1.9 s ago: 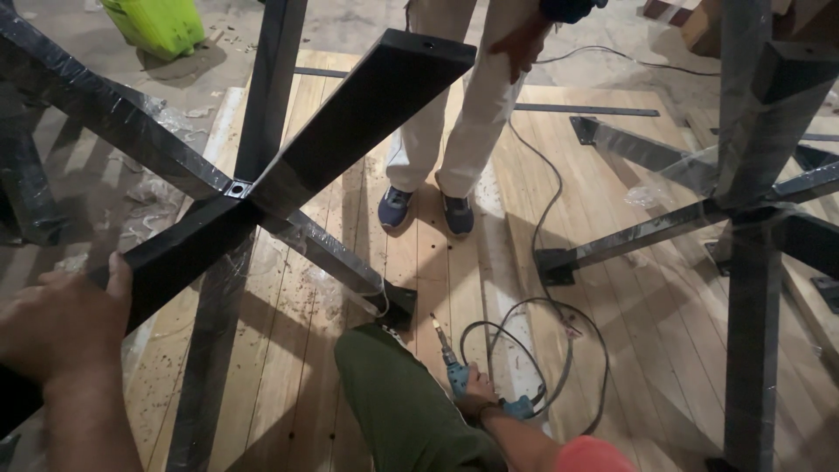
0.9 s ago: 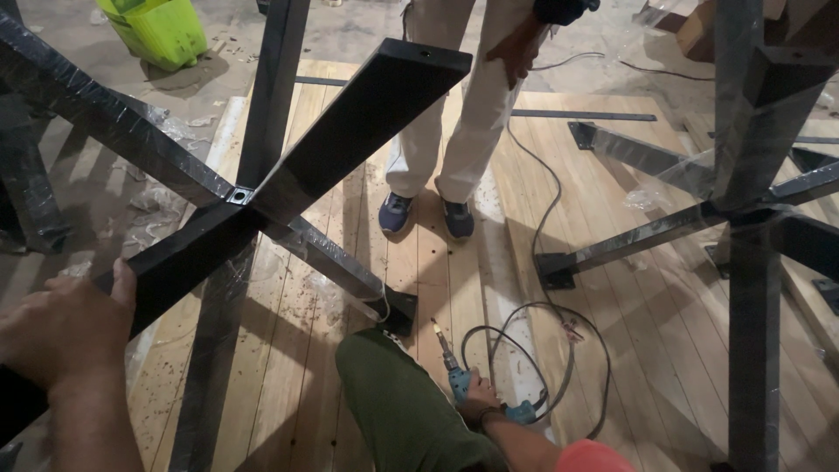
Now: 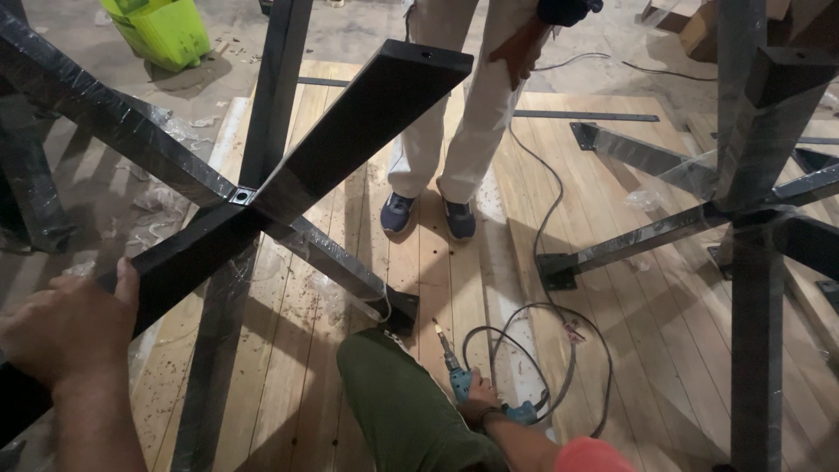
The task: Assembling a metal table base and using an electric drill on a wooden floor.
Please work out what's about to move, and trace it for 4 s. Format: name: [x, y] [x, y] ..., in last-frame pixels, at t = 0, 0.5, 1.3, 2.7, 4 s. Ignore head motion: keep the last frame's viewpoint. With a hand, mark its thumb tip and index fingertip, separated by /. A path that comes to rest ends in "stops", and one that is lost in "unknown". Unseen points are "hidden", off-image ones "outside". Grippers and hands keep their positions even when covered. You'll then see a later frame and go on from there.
left hand: [115, 279]/[67, 325] [115, 279]/[65, 323] [120, 272]/[54, 313] [123, 271]/[57, 311] [117, 274]/[63, 319]

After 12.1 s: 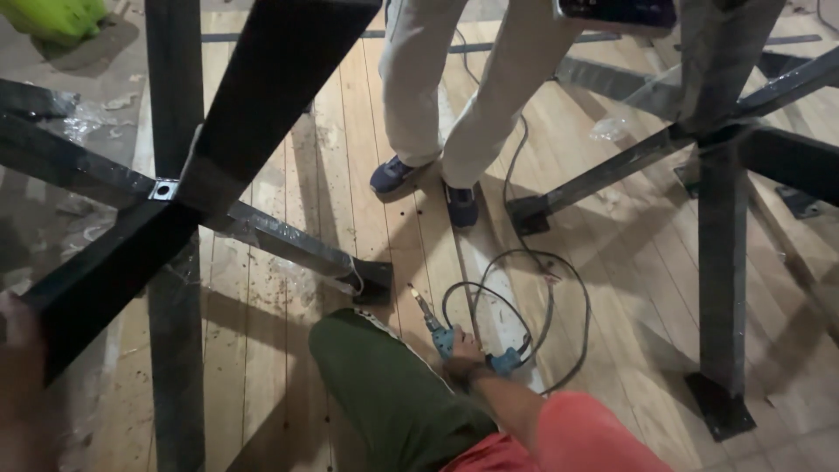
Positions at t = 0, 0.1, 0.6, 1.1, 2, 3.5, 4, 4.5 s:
teal corded electric drill: [452, 346] [452, 345] [451, 342] [451, 339] [449, 339] hidden hidden [438, 328]
left hand: [34, 322]/[17, 323] [28, 358]/[7, 318] [26, 314]/[9, 329] [21, 307]/outside [14, 297]/outside [26, 287]/outside [21, 273]/outside [21, 277]/outside

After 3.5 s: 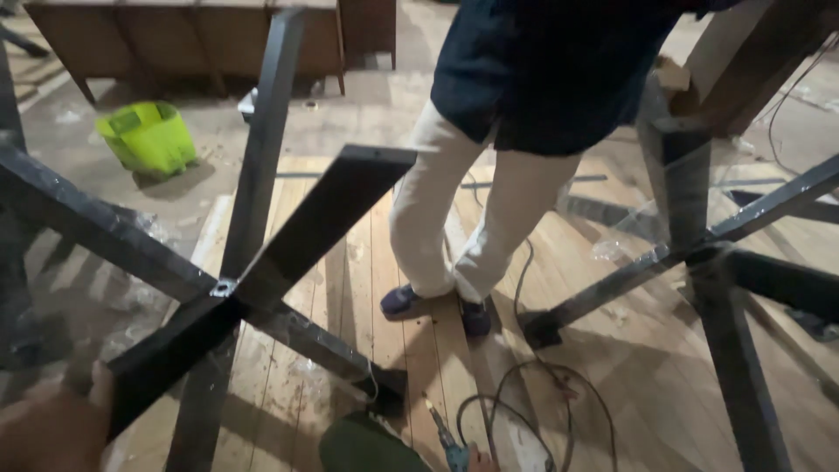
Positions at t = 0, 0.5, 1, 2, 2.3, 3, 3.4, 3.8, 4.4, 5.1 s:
left hand: [94, 384]/[65, 401] [96, 370]/[42, 420] [96, 374]/[44, 425] [93, 380]/[34, 433] [92, 380]/[27, 435] [99, 377]/[28, 424] [96, 377]/[33, 428] [99, 374]/[37, 419] [98, 375]/[37, 430] [96, 375]/[36, 428]

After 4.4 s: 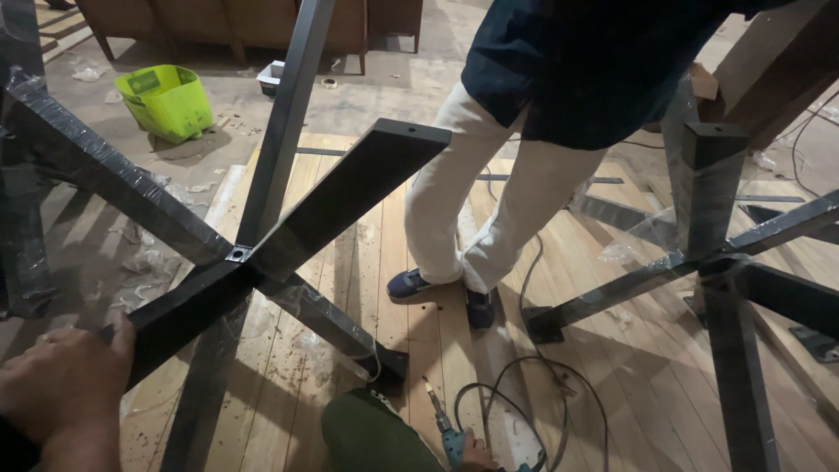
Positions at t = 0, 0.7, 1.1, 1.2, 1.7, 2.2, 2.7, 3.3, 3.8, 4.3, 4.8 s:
right hand: [461, 451]/[470, 428] [456, 454]/[469, 424] [459, 448]/[468, 424] [458, 451]/[468, 424] [455, 456]/[469, 426] stops

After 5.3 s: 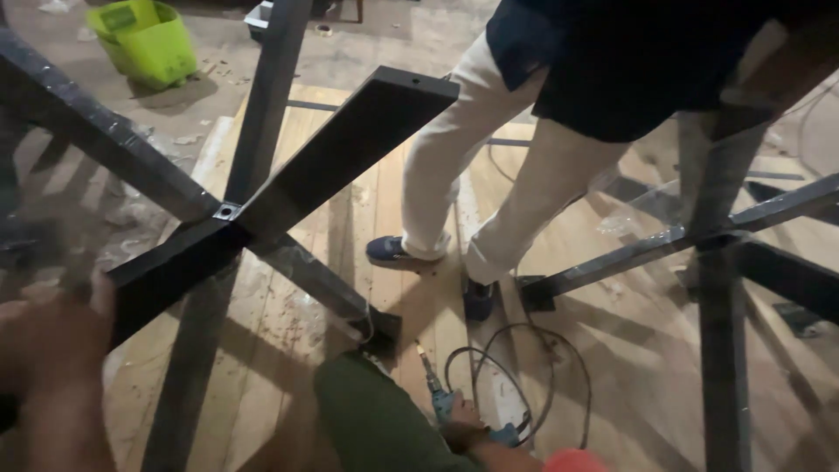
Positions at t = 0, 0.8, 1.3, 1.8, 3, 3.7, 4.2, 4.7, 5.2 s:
left hand: [100, 291]/[50, 321] [103, 293]/[48, 331] [101, 295]/[42, 327] [96, 301]/[43, 332] [96, 296]/[47, 327] [88, 302]/[42, 337] [91, 297]/[39, 331] [88, 300]/[38, 339] [93, 294]/[36, 331]

